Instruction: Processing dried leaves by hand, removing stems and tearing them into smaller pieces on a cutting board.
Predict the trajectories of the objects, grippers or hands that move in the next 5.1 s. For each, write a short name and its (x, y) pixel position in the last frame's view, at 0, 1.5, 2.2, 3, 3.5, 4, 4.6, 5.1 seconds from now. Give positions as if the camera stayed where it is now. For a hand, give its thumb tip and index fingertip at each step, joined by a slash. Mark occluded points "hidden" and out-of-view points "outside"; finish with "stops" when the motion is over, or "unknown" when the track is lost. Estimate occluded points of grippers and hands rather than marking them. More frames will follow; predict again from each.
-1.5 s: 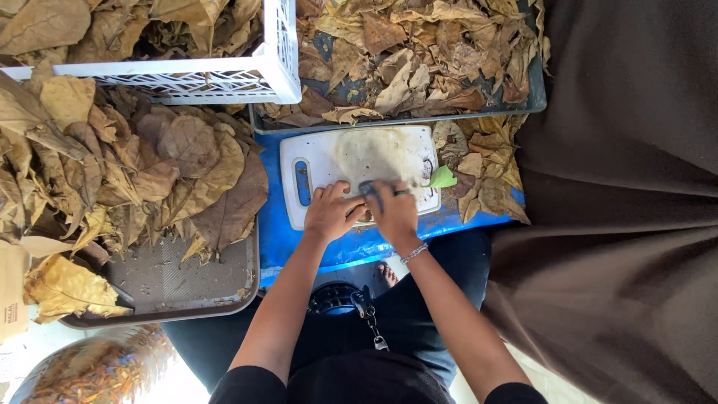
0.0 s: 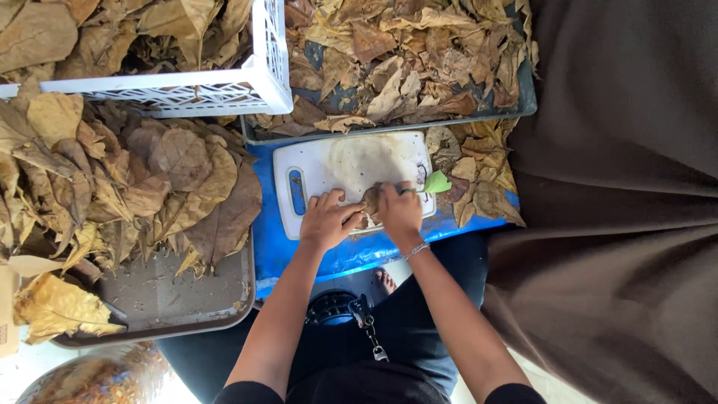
gray-blue wiping cloth: (385, 193) (408, 229) (398, 255) (392, 248) (393, 247) (395, 251) (409, 236) (428, 103)
dull brown dried leaf: (374, 203) (377, 208) (363, 198) (24, 111) outside (8, 103) stops
left hand: (361, 213)/(352, 214) (361, 217)/(356, 203) (348, 206)/(350, 209) (13, 157)/outside (4, 145)/outside (163, 207)/(156, 206) (331, 199)/(323, 190) (331, 200)/(323, 195)
right hand: (381, 193)/(383, 188) (408, 225)/(406, 227) (406, 242)/(398, 246) (395, 243)/(394, 237) (394, 242)/(393, 235) (405, 238)/(397, 242) (411, 232)/(415, 223) (430, 77)/(429, 75)

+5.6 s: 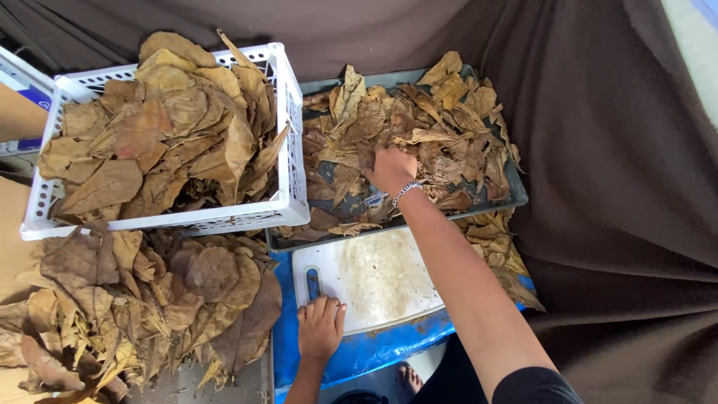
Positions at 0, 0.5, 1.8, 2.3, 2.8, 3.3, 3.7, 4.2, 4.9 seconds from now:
gray-blue wiping cloth: (376, 198) (365, 182) (407, 339) (371, 358) (408, 374) (429, 357) (410, 317) (368, 298) (380, 277)
wrinkled tan oval leaf: hidden hidden (414, 254) (395, 290) (386, 286) (362, 282) (373, 288) stops
left hand: (344, 307)/(335, 300) (343, 306)/(335, 300) (346, 310)/(339, 304) (336, 306)/(334, 308) (397, 304)/(386, 289) (374, 308)/(369, 294) (357, 308)/(367, 298) (365, 305)/(358, 309) (364, 306)/(363, 305)
right hand: (368, 172)/(384, 157) (364, 153)/(368, 153) (427, 320)/(446, 274) (374, 338)/(405, 307) (430, 361)/(406, 349) (422, 349)/(433, 341) (413, 312)/(414, 309) (361, 306)/(363, 283) (377, 285)/(371, 273)

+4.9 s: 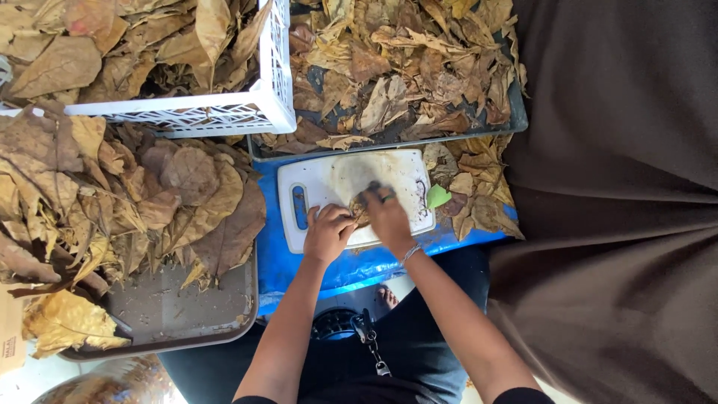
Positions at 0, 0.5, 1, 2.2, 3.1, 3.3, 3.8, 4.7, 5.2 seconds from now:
gray-blue wiping cloth: (374, 195) (384, 190) (381, 192) (378, 190) (364, 207) (384, 200) (385, 193) (364, 207) (363, 210)
right hand: (370, 203)/(364, 190) (377, 198)/(376, 187) (375, 205)/(370, 190) (371, 200)/(367, 188) (360, 220)/(355, 210) (381, 208)/(377, 197) (382, 201)/(380, 190) (357, 205)/(368, 197) (370, 218)/(358, 198)

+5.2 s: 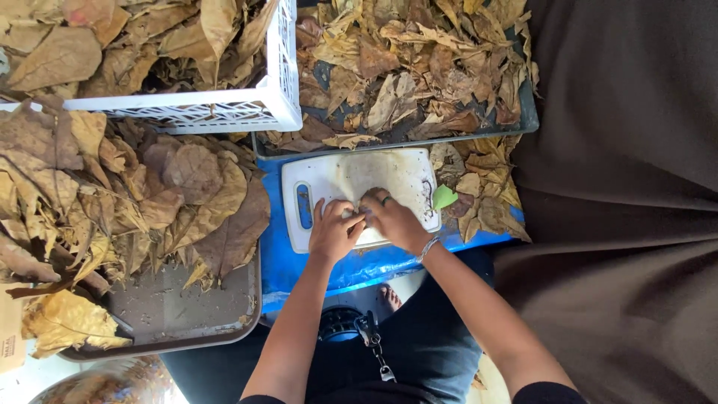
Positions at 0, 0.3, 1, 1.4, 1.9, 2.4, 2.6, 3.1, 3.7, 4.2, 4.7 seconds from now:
gray-blue wiping cloth: (367, 209) (362, 207) (376, 197) (381, 194) (391, 190) (393, 201) (370, 220) (372, 213) (383, 193) (371, 195) (364, 205)
right hand: (374, 217)/(362, 196) (361, 208)/(358, 195) (376, 205)/(376, 182) (377, 203)/(377, 186) (386, 201)/(387, 182) (389, 210)/(393, 194) (365, 224)/(366, 210) (369, 219)/(372, 205) (379, 202)/(382, 185) (367, 202)/(367, 186) (361, 215)/(359, 197)

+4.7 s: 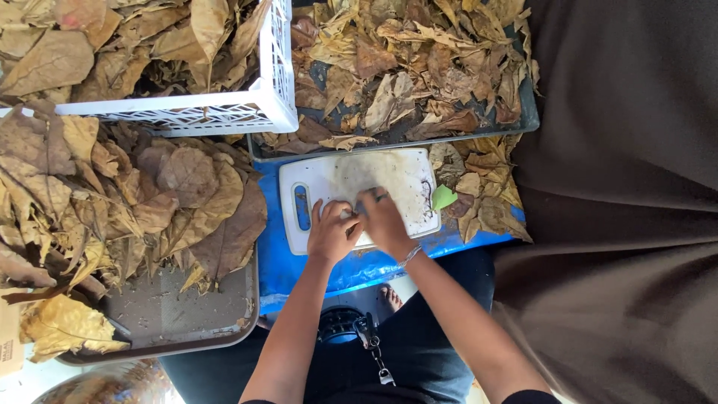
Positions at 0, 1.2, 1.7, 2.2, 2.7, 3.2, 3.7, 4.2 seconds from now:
gray-blue wiping cloth: (363, 205) (368, 211) (378, 211) (400, 200) (403, 279) (400, 278) stops
wrinkled tan oval leaf: hidden (374, 200) (373, 201) (372, 205) (372, 202) (348, 201) (9, 174) (6, 166)
left hand: (363, 222)/(359, 223) (364, 222)/(355, 223) (362, 222)/(356, 223) (361, 223)/(355, 223) (362, 218)/(359, 206) (344, 228)/(334, 203) (25, 220)/outside (48, 190)/outside
right hand: (361, 215)/(359, 197) (364, 214)/(364, 200) (374, 220)/(375, 200) (394, 210)/(399, 194) (397, 281)/(402, 265) (396, 281)/(401, 259) stops

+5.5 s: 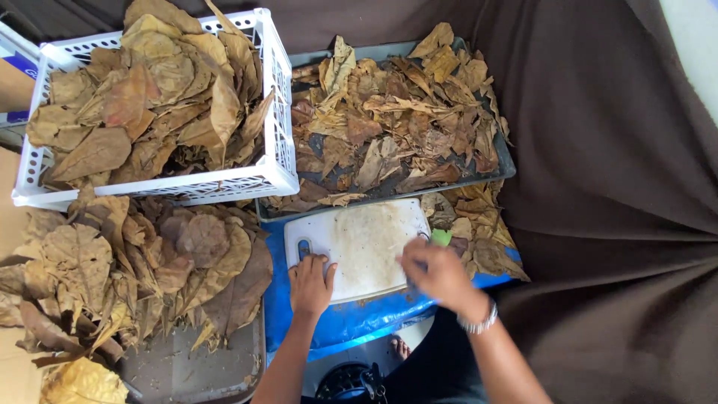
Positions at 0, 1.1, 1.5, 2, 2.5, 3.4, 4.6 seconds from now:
gray-blue wiping cloth: (417, 267) hidden hidden (413, 218) (415, 303) (364, 304) (360, 272)
folded reddish-brown leaf: (362, 128) (362, 128) (365, 129) (389, 152) (380, 289) (359, 266) (361, 260)
left hand: (336, 264)/(326, 262) (337, 264)/(327, 257) (336, 263)/(327, 257) (336, 266)/(327, 261) (333, 256)/(332, 260) (349, 269)/(348, 265) (359, 272)/(346, 284)
right hand: (402, 261)/(404, 271) (360, 156)/(349, 138) (359, 158)/(368, 134) (414, 200)/(414, 160) (410, 288)/(397, 278) (359, 306)/(355, 281) (351, 269)/(359, 258)

